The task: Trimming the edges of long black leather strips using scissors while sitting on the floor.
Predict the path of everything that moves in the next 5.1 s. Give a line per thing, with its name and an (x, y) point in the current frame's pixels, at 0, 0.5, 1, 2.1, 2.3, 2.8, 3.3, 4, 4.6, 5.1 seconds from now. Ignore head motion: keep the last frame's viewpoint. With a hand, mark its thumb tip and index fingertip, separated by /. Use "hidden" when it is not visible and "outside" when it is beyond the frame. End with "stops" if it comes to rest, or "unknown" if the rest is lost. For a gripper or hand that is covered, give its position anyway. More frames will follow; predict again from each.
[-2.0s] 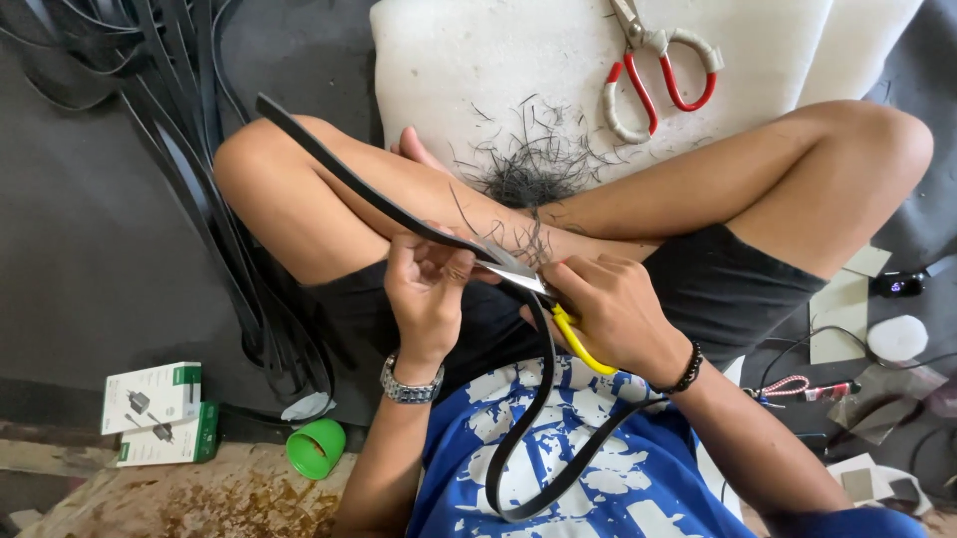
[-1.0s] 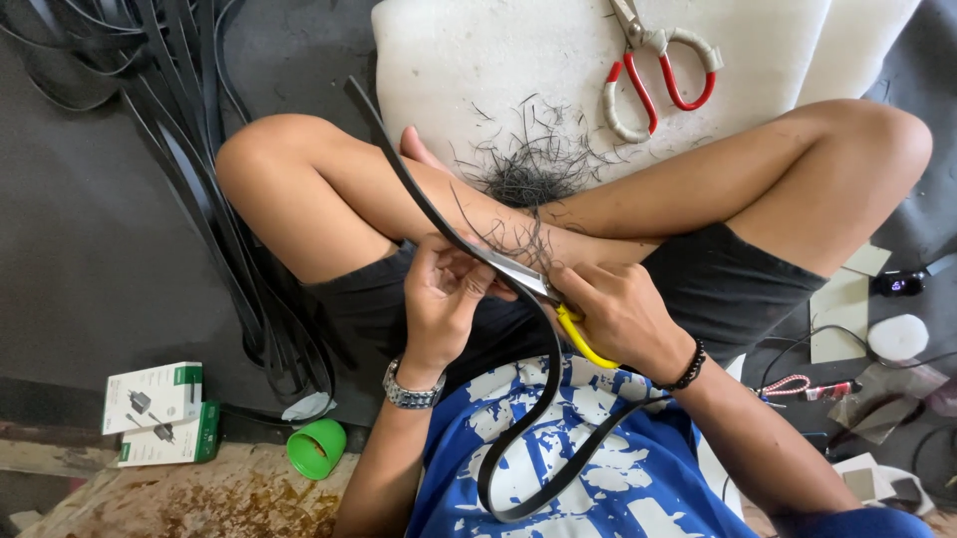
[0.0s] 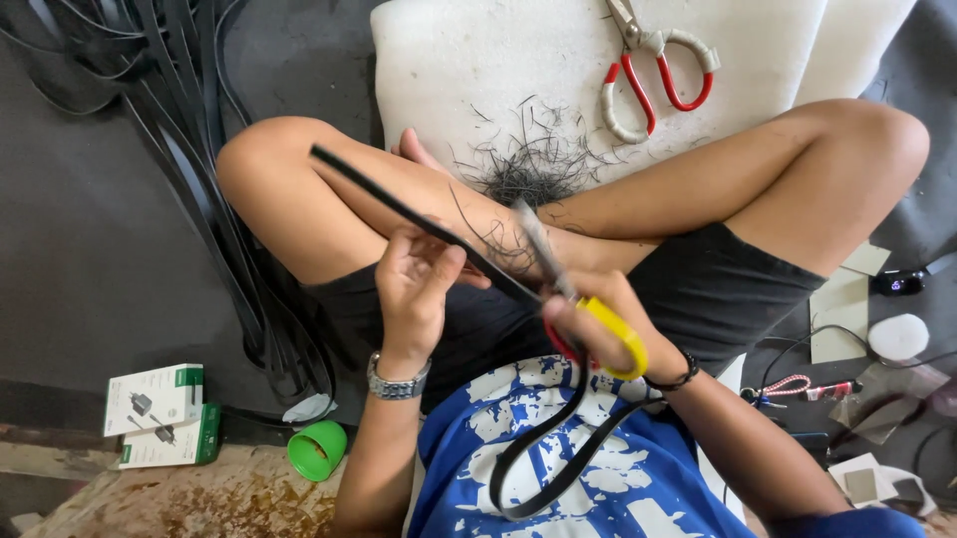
long black leather strip: (580, 381) (575, 386) (576, 386) (583, 390) (587, 391) (592, 394) stops
scissors with yellow and red handles: (576, 303) (558, 305) (559, 305) (562, 304) (561, 302) (565, 303) (578, 310) (561, 307) stops
left hand: (456, 251)/(447, 228) (488, 257)/(463, 232) (491, 261)/(469, 229) (503, 269)/(487, 231) (509, 273)/(494, 231) (507, 269)/(489, 225) (437, 226)/(424, 196) (448, 232)/(430, 210) (473, 243)/(453, 215) (477, 250)/(460, 214)
right hand: (554, 291)/(553, 312) (538, 305)/(545, 278) (545, 304)/(549, 282) (552, 302)/(555, 283) (552, 303)/(550, 279) (544, 298)/(548, 291) (551, 303)/(556, 325) (544, 312)/(546, 290) stops

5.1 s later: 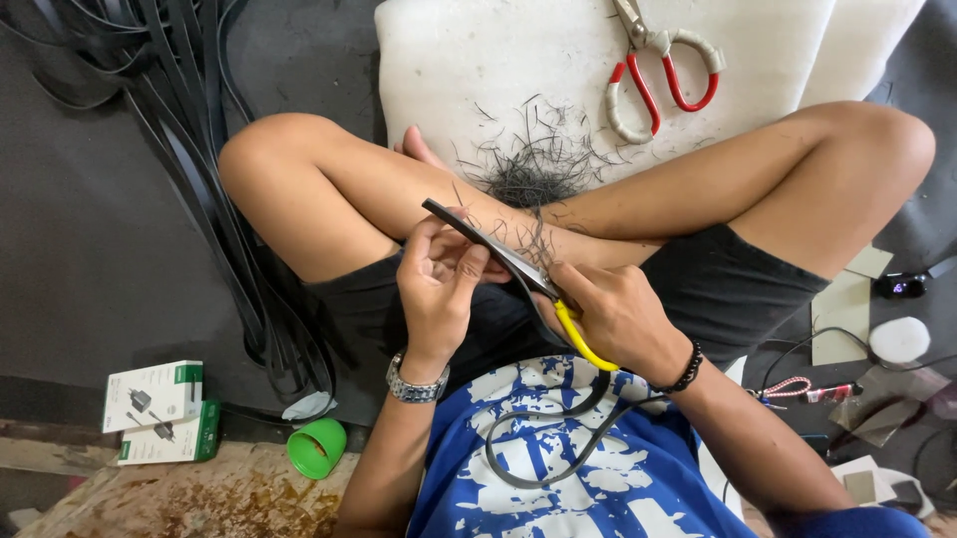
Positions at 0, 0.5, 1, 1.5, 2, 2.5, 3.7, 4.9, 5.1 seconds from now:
long black leather strip: (597, 395) (598, 398) (597, 399) (596, 400) (597, 403) (594, 402) (554, 324) (514, 162) (465, 186)
scissors with yellow and red handles: (558, 302) (563, 297) (564, 296) (560, 291) (562, 289) (561, 286) (685, 236) stops
left hand: (479, 246)/(463, 209) (505, 255)/(491, 215) (504, 254)/(460, 186) (517, 259)/(467, 183) (520, 260)/(472, 183) (521, 264)/(479, 185) (549, 191)/(554, 181) (365, 265)/(346, 225) (559, 318)/(578, 259)
right hand: (545, 303)/(549, 282) (555, 297)/(557, 277) (558, 293)/(556, 276) (562, 294)/(552, 267) (567, 291)/(551, 262) (559, 292)/(550, 259) (615, 226)/(589, 221) (679, 290)/(667, 291) (597, 317)/(606, 312)

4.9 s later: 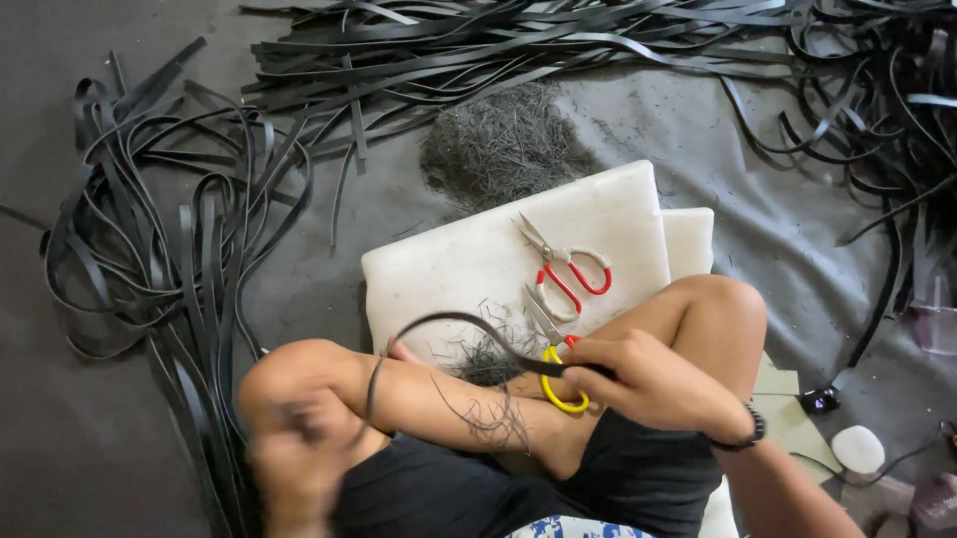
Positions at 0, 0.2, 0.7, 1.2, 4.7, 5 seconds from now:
long black leather strip: (449, 317) (413, 339) (497, 284) (494, 125) stops
left hand: (337, 418)/(319, 388) (501, 427)/(502, 373) (326, 309)/(335, 278) (185, 178)/(167, 157) (374, 273)/(368, 261) (333, 259)/(329, 255)
right hand: (575, 379)/(571, 384) (525, 414)/(533, 410) (675, 269)/(689, 280) (697, 139)/(712, 92) (693, 345)/(704, 323) (527, 294)/(523, 274)

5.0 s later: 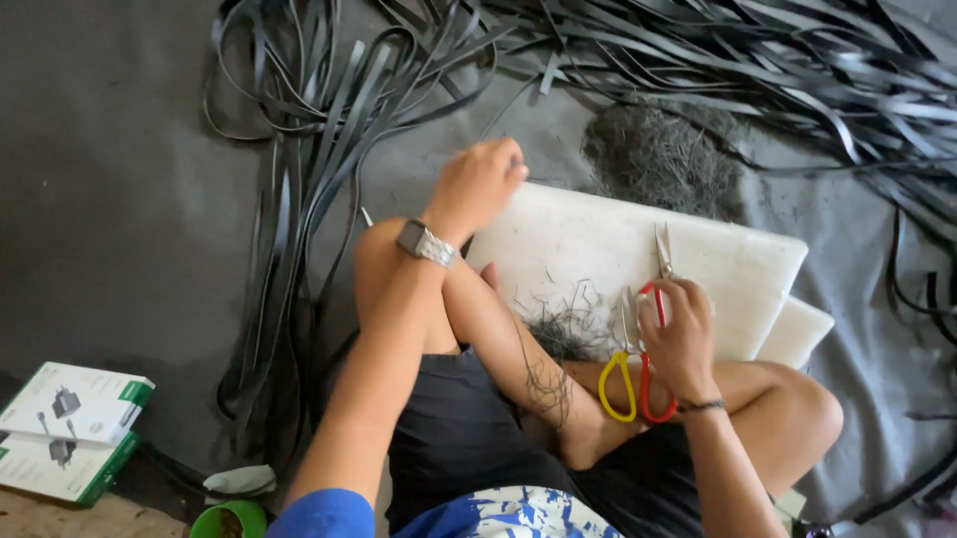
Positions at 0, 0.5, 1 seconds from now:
long black leather strip: hidden (367, 96) (472, 66)
left hand: (514, 169)/(510, 164) (388, 136)/(377, 124) (489, 116)/(477, 102)
right hand: (644, 302)/(654, 283) (576, 276)/(586, 258) (519, 257)/(527, 236)

